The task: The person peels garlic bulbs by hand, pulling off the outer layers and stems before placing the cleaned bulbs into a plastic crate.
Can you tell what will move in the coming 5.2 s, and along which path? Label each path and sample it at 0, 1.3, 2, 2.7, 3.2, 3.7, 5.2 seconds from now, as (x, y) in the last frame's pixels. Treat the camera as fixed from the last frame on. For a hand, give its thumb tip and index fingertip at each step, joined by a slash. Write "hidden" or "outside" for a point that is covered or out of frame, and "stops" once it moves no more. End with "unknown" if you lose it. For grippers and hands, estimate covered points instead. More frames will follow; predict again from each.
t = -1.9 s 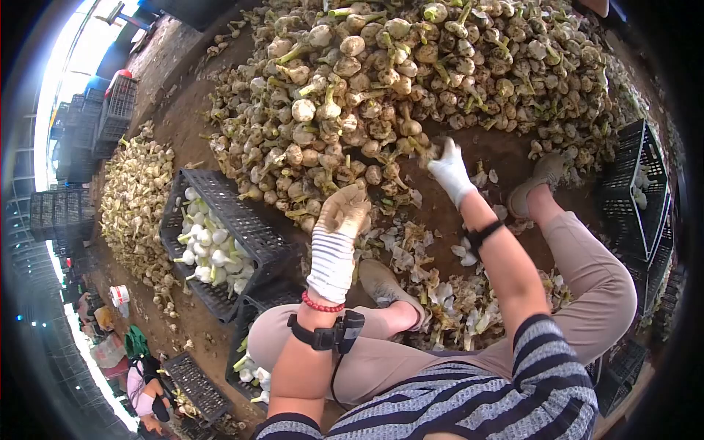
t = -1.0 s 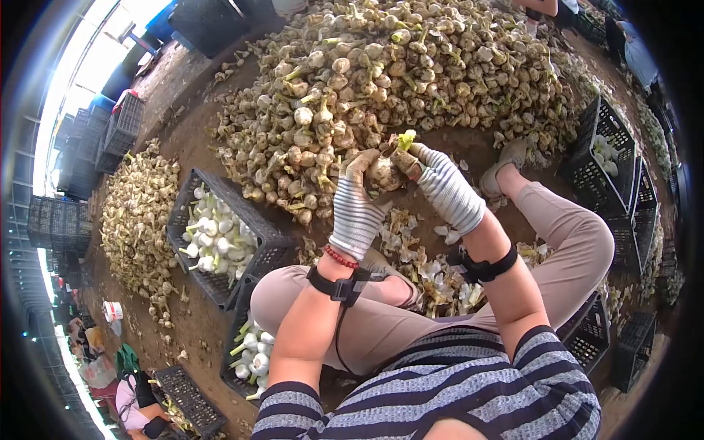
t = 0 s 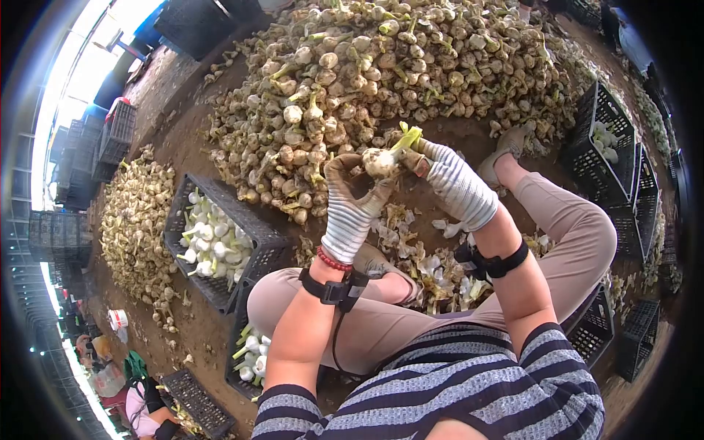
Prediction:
garlic bulb with green stem: (380, 162) (406, 191) (404, 191) (409, 196) (340, 175) (311, 183) hidden
left hand: (391, 184)/(361, 160) (393, 193)/(392, 182) (389, 190)/(389, 183) (380, 204)/(377, 199) (305, 185)/(323, 163) (290, 190)/(284, 184) (309, 163)/(311, 158)
right hand: (405, 155)/(390, 151) (449, 199)/(448, 173) (423, 205)/(425, 190) (456, 206)/(444, 187) (410, 194)/(396, 174) (376, 223)/(369, 215) (363, 170)/(361, 163)

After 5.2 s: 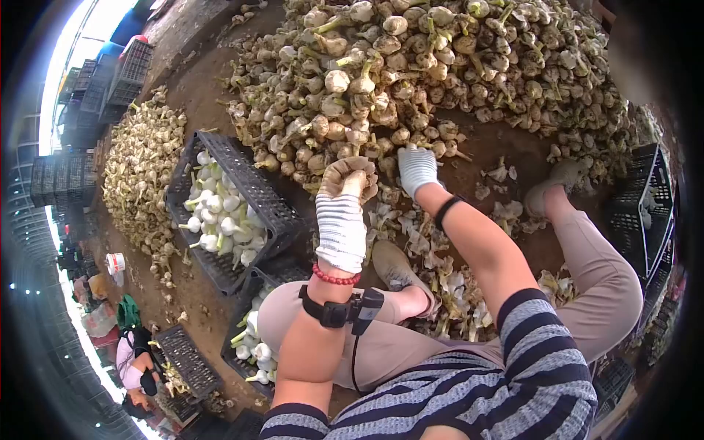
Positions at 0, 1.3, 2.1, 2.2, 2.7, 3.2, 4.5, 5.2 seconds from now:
garlic bulb with green stem: (411, 146) (453, 226) (469, 233) (470, 237) (483, 238) (482, 271) (486, 255) (459, 232)
left hand: (359, 171)/(363, 164) (464, 242)/(451, 199) (478, 251)/(465, 204) (473, 246)/(471, 213) (456, 226)/(453, 212) (467, 270)/(472, 259) (471, 275)/(484, 238) (471, 265)/(456, 203)
right hand: (409, 166)/(408, 157) (490, 235)/(473, 214) (497, 233)/(490, 213) (499, 236)/(490, 217) (495, 259)/(487, 239) (520, 221)/(514, 208) (500, 296)/(490, 209) (526, 262)/(490, 215)

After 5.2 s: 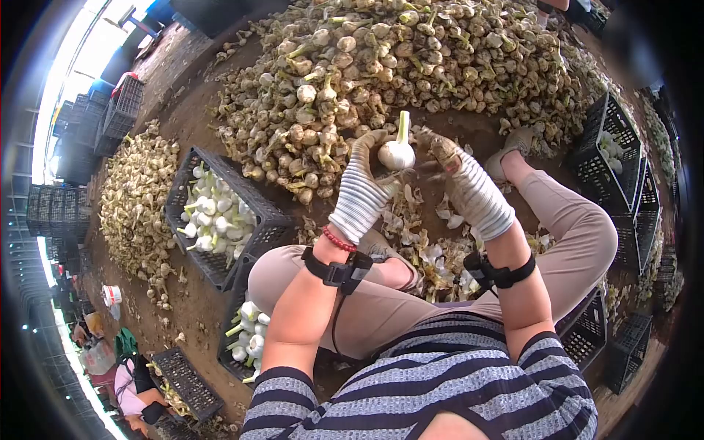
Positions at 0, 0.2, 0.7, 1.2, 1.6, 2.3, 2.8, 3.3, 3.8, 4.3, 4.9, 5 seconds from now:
garlic bulb with green stem: (397, 154) (407, 159) (409, 156) (389, 154) (396, 150) (407, 165) (416, 155) (414, 157) (426, 175) (424, 174) stops
left hand: (414, 178)/(390, 135) (417, 184)/(397, 141) (416, 179)/(402, 138) (360, 133)/(401, 142) (381, 141)/(391, 132) (389, 151)/(390, 153) (408, 166)/(407, 157) (399, 179)/(411, 162) (400, 189)/(419, 180) (405, 187)/(415, 177) (398, 182)/(411, 173) (404, 183)/(417, 176)
right hand: (447, 149)/(419, 139) (423, 141)/(409, 133) (436, 150)/(421, 142) (423, 168)/(413, 158) (413, 146)/(411, 141) (432, 168)/(426, 159) (438, 161)/(438, 146) (434, 165)/(436, 166) (457, 155)/(461, 148) (452, 183)/(440, 163) (445, 167)/(442, 158) (442, 166)/(442, 156)

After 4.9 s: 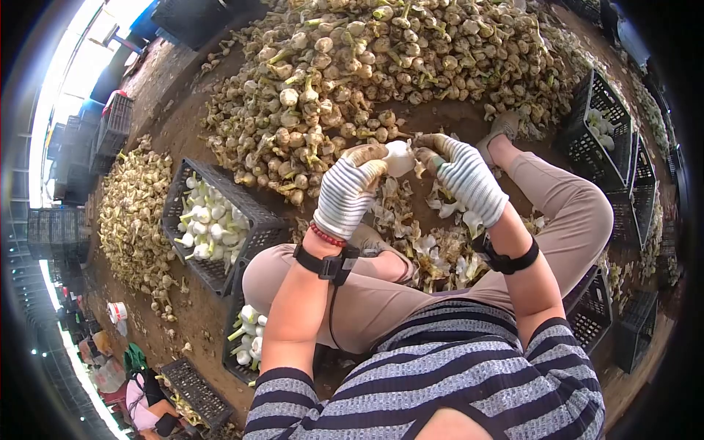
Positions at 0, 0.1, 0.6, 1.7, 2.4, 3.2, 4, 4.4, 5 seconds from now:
garlic bulb with green stem: hidden hidden hidden (358, 126) (369, 137) (377, 136) (397, 144) (393, 156) (384, 152)
left hand: (376, 173)/(387, 163) (382, 174)/(393, 165) (372, 166)/(382, 159) (363, 141)/(344, 119) (381, 158)/(355, 128) (389, 158)/(366, 122) (382, 145)/(381, 141) (372, 148)/(374, 144) (364, 150)/(367, 145)
right hand: (422, 155)/(420, 146) (418, 154)/(418, 143) (430, 161)/(420, 146) (386, 100)/(375, 98) (382, 127)/(371, 122) (396, 133)/(387, 131) (408, 160)/(400, 152) (444, 171)/(436, 161) (428, 155)/(421, 144)

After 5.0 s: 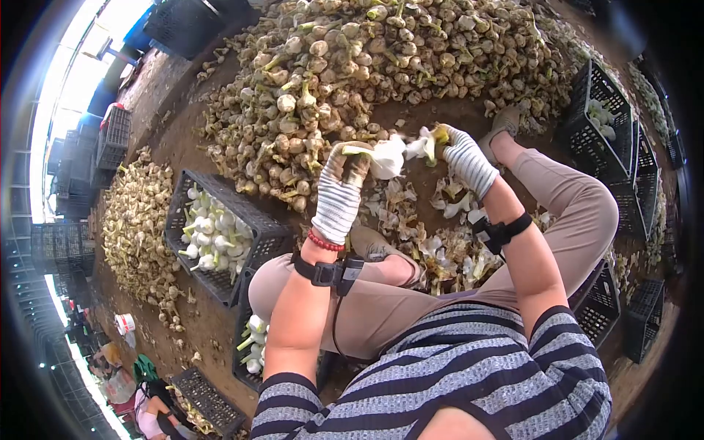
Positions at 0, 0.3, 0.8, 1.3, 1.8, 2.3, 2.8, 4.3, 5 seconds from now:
garlic bulb with green stem: (386, 158) (390, 156) (393, 151) (391, 148) (384, 159) (372, 163) (243, 293) hidden hidden
left hand: (365, 157)/(368, 151) (370, 155)/(374, 148) (378, 158)/(382, 147) (378, 170)/(390, 152) (359, 144)/(380, 144) (338, 146)/(350, 153) (214, 291)/(222, 278) (532, 329)/(525, 320) (275, 206)/(283, 189)
right hand: (430, 157)/(423, 146) (458, 172)/(438, 156) (438, 162)/(432, 148) (412, 159)/(416, 150) (392, 187)/(386, 176) (439, 193)/(431, 176) (431, 201)/(425, 195) (636, 198)/(635, 174) (571, 265)/(550, 218)

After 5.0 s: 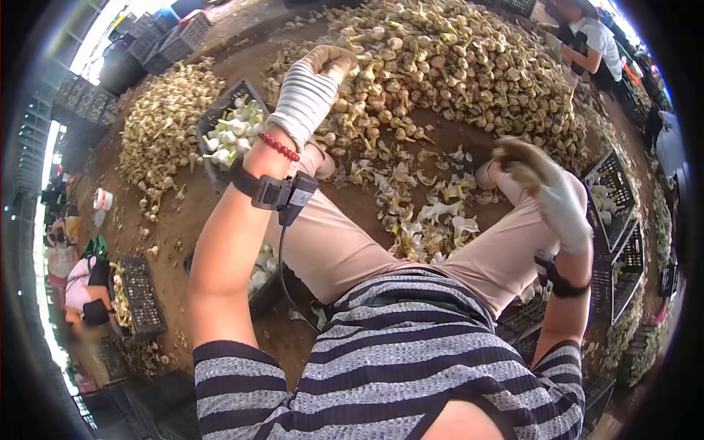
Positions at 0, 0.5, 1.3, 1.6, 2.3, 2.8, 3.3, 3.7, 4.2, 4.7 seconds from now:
garlic bulb with green stem: hidden hidden hidden (355, 107) (385, 98) (381, 109) (384, 105) (385, 112) (386, 110) (395, 121)
left hand: (348, 62)/(355, 60) (326, 81)/(329, 82) (348, 101)/(348, 93) (339, 104)/(339, 97) (379, 99)/(379, 90) (387, 126)/(381, 99) (386, 122)/(382, 93) (390, 133)/(379, 104) (388, 127)/(382, 100) (381, 115)/(386, 112)
right hand: (518, 169)/(506, 142) (423, 159)/(441, 153) (389, 174)/(391, 178) (357, 119)/(354, 117) (411, 112)/(406, 100) (448, 104)/(440, 94) (397, 94)/(388, 93) (402, 108)/(395, 102) (397, 104)/(393, 101) (402, 133)/(398, 128)

